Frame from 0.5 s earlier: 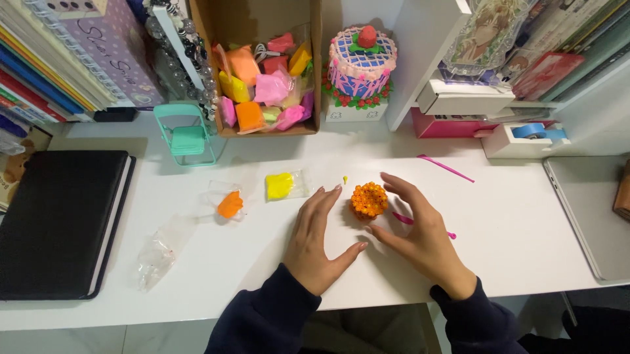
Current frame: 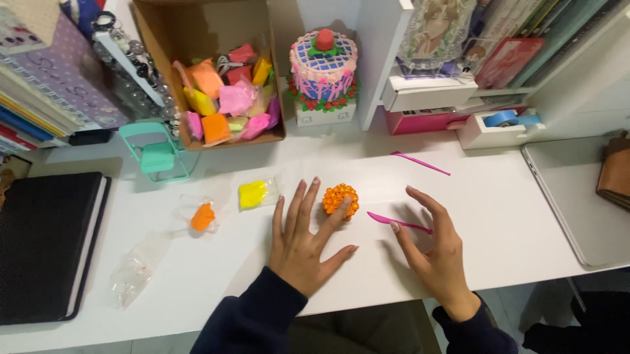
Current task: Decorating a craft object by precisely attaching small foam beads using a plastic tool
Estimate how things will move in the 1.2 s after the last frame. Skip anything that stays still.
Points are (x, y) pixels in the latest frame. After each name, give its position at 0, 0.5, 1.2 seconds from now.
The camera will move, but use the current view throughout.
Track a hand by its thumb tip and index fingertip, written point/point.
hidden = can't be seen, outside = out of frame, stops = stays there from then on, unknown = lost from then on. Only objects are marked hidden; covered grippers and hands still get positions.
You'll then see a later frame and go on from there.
left hand: (356, 244)/(348, 199) (362, 238)/(356, 194) (302, 188)/(319, 162)
right hand: (398, 227)/(413, 193) (406, 226)/(424, 193) (410, 222)/(418, 197)

